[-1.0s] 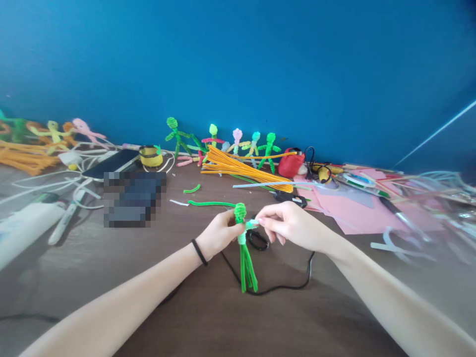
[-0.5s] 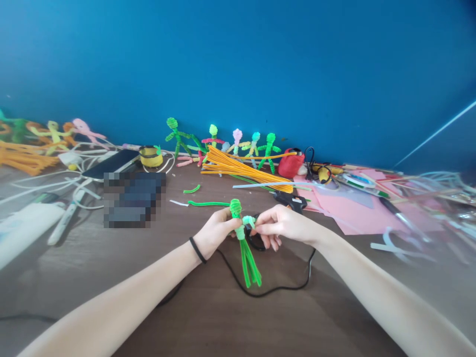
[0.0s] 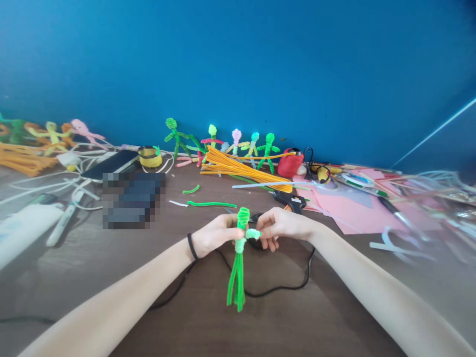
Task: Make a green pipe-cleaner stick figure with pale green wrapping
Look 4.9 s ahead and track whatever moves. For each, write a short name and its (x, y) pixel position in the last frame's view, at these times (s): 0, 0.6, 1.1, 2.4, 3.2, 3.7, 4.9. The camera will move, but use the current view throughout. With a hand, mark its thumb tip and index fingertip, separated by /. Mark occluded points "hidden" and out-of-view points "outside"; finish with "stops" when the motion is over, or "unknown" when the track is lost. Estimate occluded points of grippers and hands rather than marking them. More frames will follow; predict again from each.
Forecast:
left hand: (248, 235)/(246, 233) (251, 239)/(253, 234) (250, 233)/(251, 230) (246, 224)/(247, 222) (246, 224)/(243, 225) (250, 221)/(247, 227) (254, 230)/(248, 231)
right hand: (259, 238)/(260, 241) (253, 227)/(258, 226) (252, 222)/(253, 225) (252, 231)/(249, 219) (256, 226)/(256, 227) (253, 223)/(256, 229) (251, 227)/(254, 230)

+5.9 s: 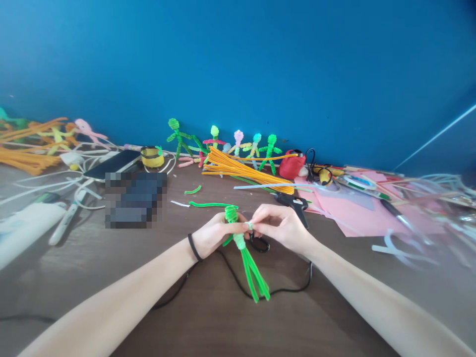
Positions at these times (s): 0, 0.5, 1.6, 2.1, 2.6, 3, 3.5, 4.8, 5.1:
green pipe-cleaner stick figure: (239, 241) (240, 241) (240, 240) (245, 233) stops
left hand: (251, 228)/(250, 230) (255, 231)/(247, 230) (254, 228)/(247, 230) (253, 224)/(248, 220) stops
right hand: (254, 228)/(253, 227) (251, 224)/(257, 224) (252, 217)/(259, 231) (253, 213)/(259, 230) (251, 224)/(256, 229) (251, 221)/(257, 230) (252, 220)/(259, 235) (251, 218)/(259, 234) (250, 219)/(257, 231)

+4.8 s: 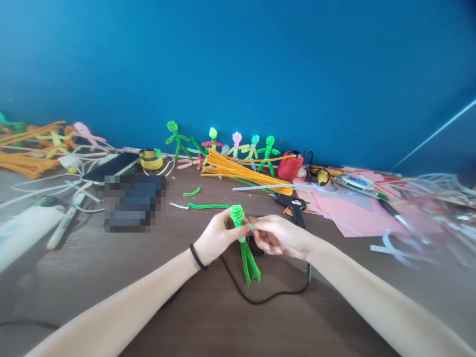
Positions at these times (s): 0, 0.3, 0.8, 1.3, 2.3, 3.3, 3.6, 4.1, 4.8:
green pipe-cleaner stick figure: (242, 238) (241, 238) (239, 238) (240, 237) (239, 234) (238, 235) (236, 236) (240, 228) (244, 225)
left hand: (257, 228)/(247, 225) (254, 226)/(246, 223) (250, 226)/(244, 224) (253, 224)/(246, 226) (250, 223)/(245, 224) (247, 224)/(246, 224) (246, 225)/(244, 223) (247, 217)/(244, 213) (250, 225)/(246, 217)
right hand: (249, 220)/(258, 237) (248, 222)/(255, 234) (251, 228)/(255, 237) (255, 206)/(256, 237) (248, 220)/(258, 236) (245, 225)/(248, 240) (247, 229)/(250, 241) (251, 222)/(254, 228) (253, 224)/(252, 226)

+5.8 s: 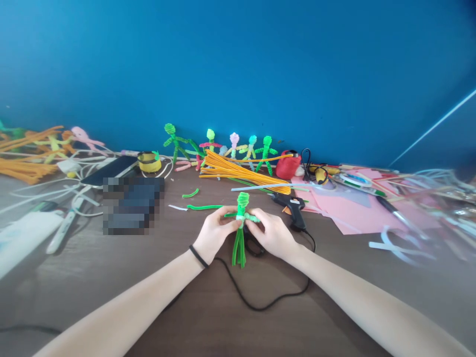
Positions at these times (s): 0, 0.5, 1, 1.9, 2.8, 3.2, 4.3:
green pipe-cleaner stick figure: (240, 223) (241, 223) (244, 225) (250, 222) (256, 217) stops
left hand: (246, 222)/(241, 212) (247, 223)/(241, 212) (250, 225)/(248, 213) (241, 215)/(242, 207) (247, 175)/(252, 172) (250, 171)/(255, 168) (254, 155)/(260, 161)
right hand: (250, 221)/(247, 218) (253, 223)/(245, 216) (246, 221)/(245, 223) (251, 217)/(250, 220) (256, 210)/(257, 218) stops

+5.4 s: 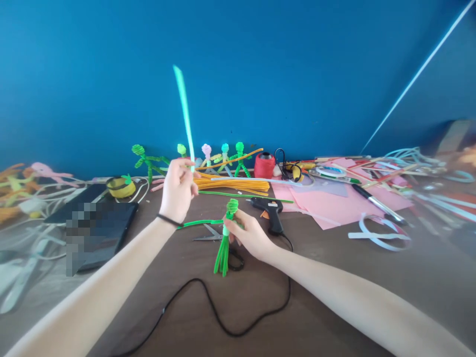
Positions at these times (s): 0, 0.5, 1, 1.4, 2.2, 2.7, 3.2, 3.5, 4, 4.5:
green pipe-cleaner stick figure: (226, 230) (227, 225) (221, 233) (225, 234) (232, 225) (233, 222) (221, 234) (224, 229) (226, 232) (230, 237)
pale green pipe cleaner: (187, 127) (217, 216) (233, 217) (228, 218) (183, 244) (177, 267) (209, 237) (209, 238) (221, 229) (223, 234)
left hand: (192, 173)/(194, 166) (221, 217)/(219, 221) (220, 216)/(215, 221) (219, 215)/(214, 222) (198, 239)/(199, 238) (187, 265)/(192, 271) (222, 226)/(219, 233) (218, 231)/(213, 237) (219, 235)/(221, 238) (228, 234)/(226, 248)
right hand: (227, 221)/(227, 227) (231, 215)/(231, 220) (225, 226)/(228, 237) (227, 226)/(232, 238) (232, 211)/(229, 219) (236, 209)/(236, 217) (220, 225)/(220, 222) (223, 222)/(228, 221) (225, 220)/(229, 227) (226, 229)/(226, 228)

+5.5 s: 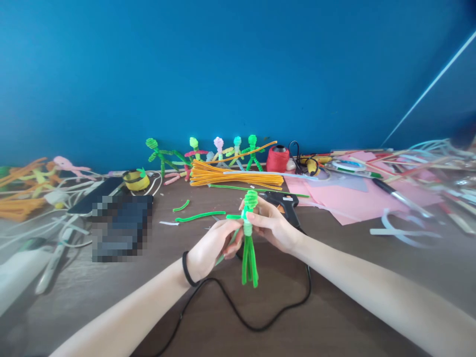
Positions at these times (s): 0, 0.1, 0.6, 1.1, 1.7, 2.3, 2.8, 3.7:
pale green pipe cleaner: (229, 247) (229, 248) (230, 246) (229, 247) (229, 247) (243, 220) stops
left hand: (241, 223)/(237, 243) (241, 224)/(238, 244) (245, 221)/(245, 235) (248, 220)/(238, 223) (245, 220)/(236, 223) (239, 223)/(237, 218) (238, 224)/(243, 219) (237, 222)/(243, 217)
right hand: (246, 217)/(243, 209) (247, 218)/(244, 210) (247, 217)/(245, 210) (247, 211)/(246, 210) (244, 213)/(246, 213) (245, 218)/(248, 218) (245, 217)/(243, 213) (247, 218)/(244, 212)

